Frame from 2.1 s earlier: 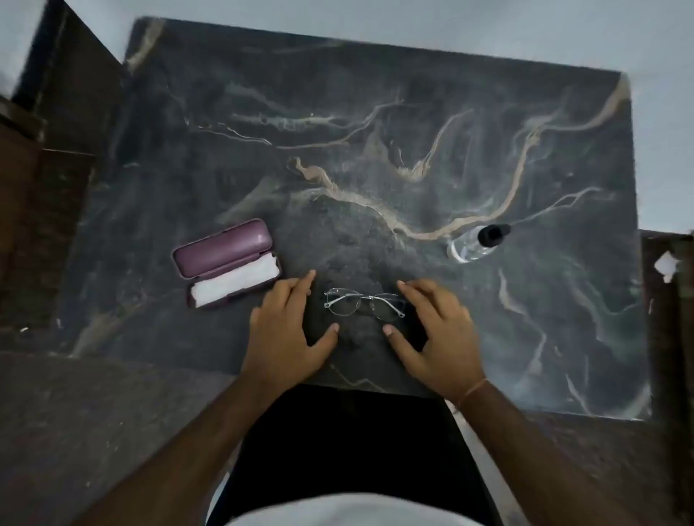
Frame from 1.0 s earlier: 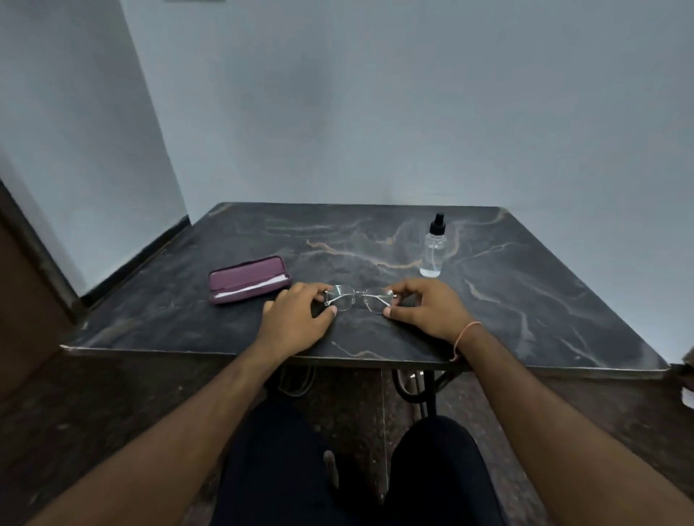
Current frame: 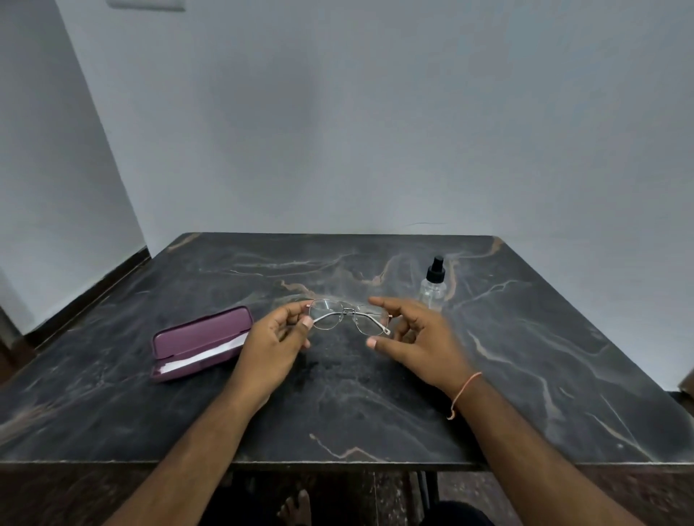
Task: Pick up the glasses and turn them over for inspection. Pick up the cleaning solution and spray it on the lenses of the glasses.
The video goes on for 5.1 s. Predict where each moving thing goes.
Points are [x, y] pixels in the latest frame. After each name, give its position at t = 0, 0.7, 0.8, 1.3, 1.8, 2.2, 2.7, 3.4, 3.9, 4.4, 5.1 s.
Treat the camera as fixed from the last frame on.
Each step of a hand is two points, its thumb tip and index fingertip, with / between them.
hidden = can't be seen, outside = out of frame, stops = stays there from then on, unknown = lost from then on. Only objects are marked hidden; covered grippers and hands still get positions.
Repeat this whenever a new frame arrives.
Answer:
metal-framed eyeglasses: [349, 317] [352, 316] [354, 314] [353, 314] [346, 314] [346, 316] [350, 311] [353, 310] [344, 308] [336, 297] [331, 294]
clear spray bottle with black nozzle: [433, 290] [433, 290] [433, 290] [433, 290] [433, 290] [433, 290] [433, 290] [433, 290] [433, 290] [430, 287] [384, 316]
left hand: [307, 317]/[313, 299] [307, 308]/[323, 298] [311, 305]/[327, 294] [303, 318]/[322, 304] [325, 310]/[330, 292] [317, 307]/[325, 296] [307, 306]/[314, 294] [303, 300]/[316, 316] [305, 298]/[314, 314] [295, 289]/[309, 298] [288, 287]/[301, 298]
right hand: [370, 342]/[371, 299] [370, 335]/[378, 300] [373, 334]/[382, 298] [374, 335]/[382, 299] [367, 337]/[374, 296] [369, 335]/[374, 293] [374, 330]/[381, 286] [375, 328]/[381, 281] [378, 321]/[391, 277] [412, 290]/[454, 245] [370, 323]/[379, 268]

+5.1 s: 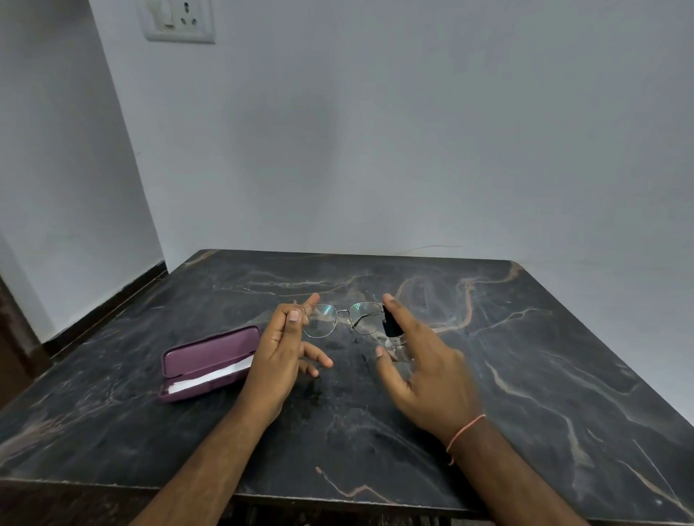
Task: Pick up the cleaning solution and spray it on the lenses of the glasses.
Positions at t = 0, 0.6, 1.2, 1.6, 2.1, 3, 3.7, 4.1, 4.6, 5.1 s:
metal-framed eyeglasses: [343, 318] [341, 316] [351, 324] [350, 321] [337, 312] [284, 287] [298, 309] [286, 335] [318, 345] [332, 330]
clear spray bottle with black nozzle: [397, 344] [399, 347] [378, 356] [388, 348] [432, 333] [437, 329] stops
left hand: [300, 310]/[312, 321] [298, 309]/[311, 319] [313, 313]/[325, 323] [311, 311]/[323, 318] [292, 307]/[309, 318] [248, 296]/[262, 303] [288, 316]/[300, 314] [319, 330]/[325, 318] [263, 310]/[290, 315] [308, 331]/[315, 327]
right hand: [382, 351]/[393, 294] [381, 349]/[392, 298] [363, 359]/[370, 306] [372, 349]/[384, 297] [405, 325]/[452, 283] [363, 342]/[350, 356] [343, 318]/[337, 305] [365, 311]/[350, 308] [386, 311]/[377, 309] [400, 310]/[393, 306]

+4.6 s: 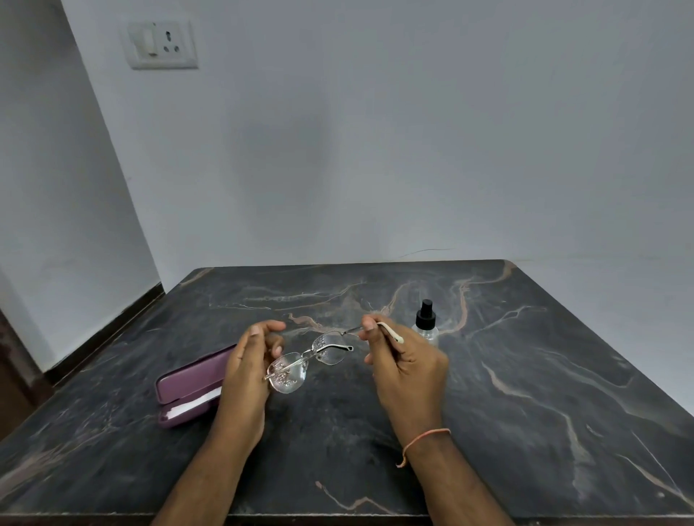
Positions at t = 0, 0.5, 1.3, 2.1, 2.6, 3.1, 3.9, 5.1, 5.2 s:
metal-framed eyeglasses: [310, 358] [325, 342] [305, 350] [296, 350] [295, 349] [293, 345] [306, 350] [313, 355] [315, 355]
clear spray bottle with black nozzle: [425, 332] [425, 332] [425, 332] [430, 349] [344, 373] [350, 381] [331, 382] [341, 376] [342, 377]
left hand: [256, 327]/[283, 329] [301, 344]/[308, 339] [264, 329]/[273, 325] [257, 325]/[264, 320] [250, 325]/[258, 317] [246, 325]/[251, 318] [271, 326]/[278, 320] [279, 328]/[287, 320] [281, 329]/[287, 321]
right hand: [376, 319]/[368, 318] [391, 317]/[384, 314] [366, 328]/[370, 314] [406, 360]/[460, 302] [334, 385]/[328, 320] [333, 387]/[329, 335] [313, 392]/[312, 328] [323, 381]/[324, 329] [323, 380]/[325, 330]

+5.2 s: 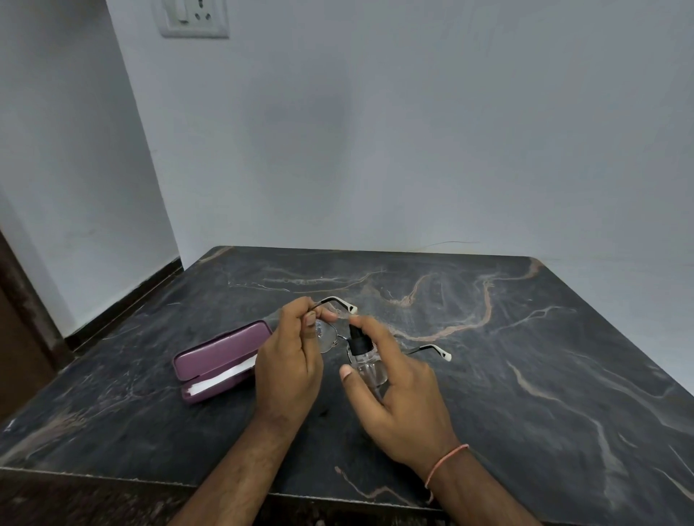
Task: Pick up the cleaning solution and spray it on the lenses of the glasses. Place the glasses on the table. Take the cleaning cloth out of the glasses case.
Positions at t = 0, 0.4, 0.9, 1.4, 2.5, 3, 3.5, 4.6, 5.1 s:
metal-framed eyeglasses: [340, 339] [316, 327] [318, 331] [327, 337] [356, 327] [367, 332] [366, 335] [360, 340] [360, 340]
clear spray bottle with black nozzle: [368, 364] [373, 372] [443, 333] [446, 319] stops
left hand: [308, 311]/[313, 303] [273, 303]/[280, 296] [276, 303]/[282, 296] [289, 305]/[295, 299] [311, 315]/[319, 299] [313, 343]/[324, 333] [317, 346]/[326, 339] [281, 345]/[290, 333] [229, 371]/[219, 340]
right hand: [348, 366]/[352, 315] [352, 380]/[366, 314] [424, 322]/[437, 312] [416, 319]/[447, 297] [415, 339]/[410, 359] [417, 346]/[417, 363] [416, 357]/[419, 371] [407, 353]/[417, 354] [406, 344]/[403, 333]

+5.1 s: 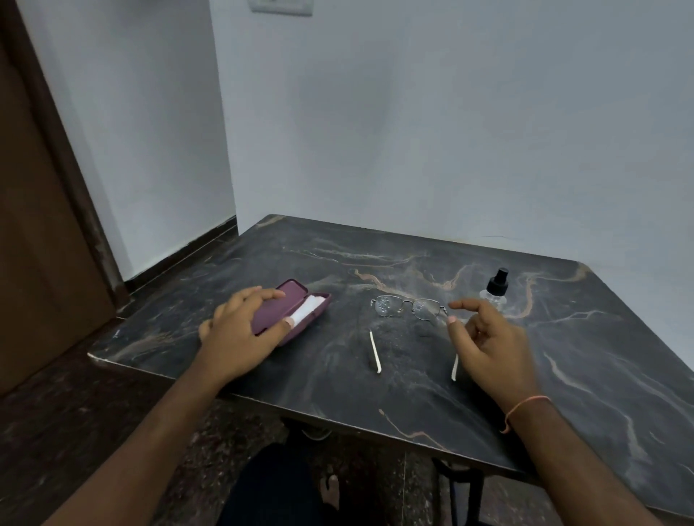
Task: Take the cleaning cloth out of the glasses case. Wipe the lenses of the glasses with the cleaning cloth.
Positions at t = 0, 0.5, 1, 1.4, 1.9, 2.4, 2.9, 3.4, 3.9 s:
white cleaning cloth: [305, 310] [305, 310] [284, 322] [281, 326] [336, 291] [440, 314] [438, 320] [436, 322] [430, 321]
purple glasses case: [290, 310] [279, 307] [273, 305] [275, 305] [286, 309] stops
left hand: [291, 318]/[282, 292] [301, 334]/[286, 286] [304, 336]/[283, 279] [304, 336]/[283, 280] [302, 327]/[283, 281] [292, 315]/[278, 288] [420, 311]/[425, 297] [423, 319]/[421, 317] [417, 308]/[422, 305]
right hand: [451, 318]/[450, 307] [326, 301]/[327, 302] [302, 322]/[324, 320] [304, 322]/[316, 315] [365, 287]/[366, 291] [458, 310]/[457, 314] [447, 317]/[448, 317] [442, 317]/[443, 318] [431, 331]/[436, 303]

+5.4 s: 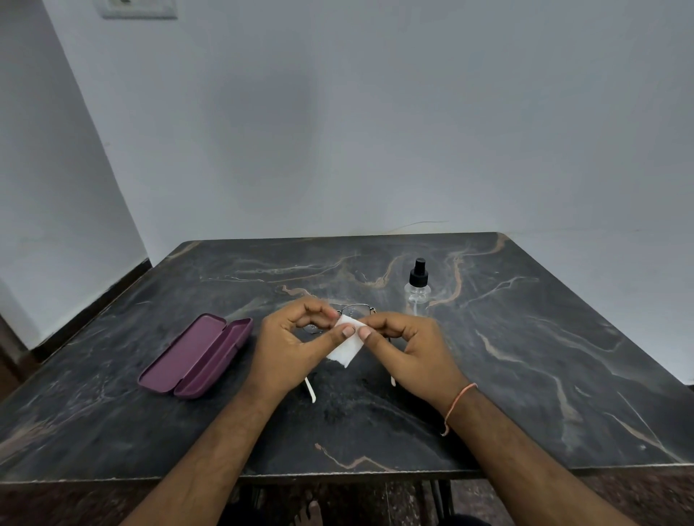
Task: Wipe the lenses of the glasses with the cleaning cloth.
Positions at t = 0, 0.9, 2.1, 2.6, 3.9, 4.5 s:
metal-framed eyeglasses: [351, 310] [351, 310] [341, 319] [338, 323] [352, 318] [354, 313]
white cleaning cloth: [347, 341] [351, 332] [386, 312] [399, 307] [346, 326] [338, 321]
left hand: [349, 326]/[338, 313] [338, 321]/[336, 320] [303, 333]/[304, 316] [314, 324]/[313, 314] [318, 321]/[322, 310] [321, 317]/[320, 311]
right hand: [365, 328]/[355, 323] [361, 331]/[357, 310] [391, 303]/[389, 291] [403, 299]/[403, 287] [346, 329]/[336, 324] [337, 327]/[329, 320]

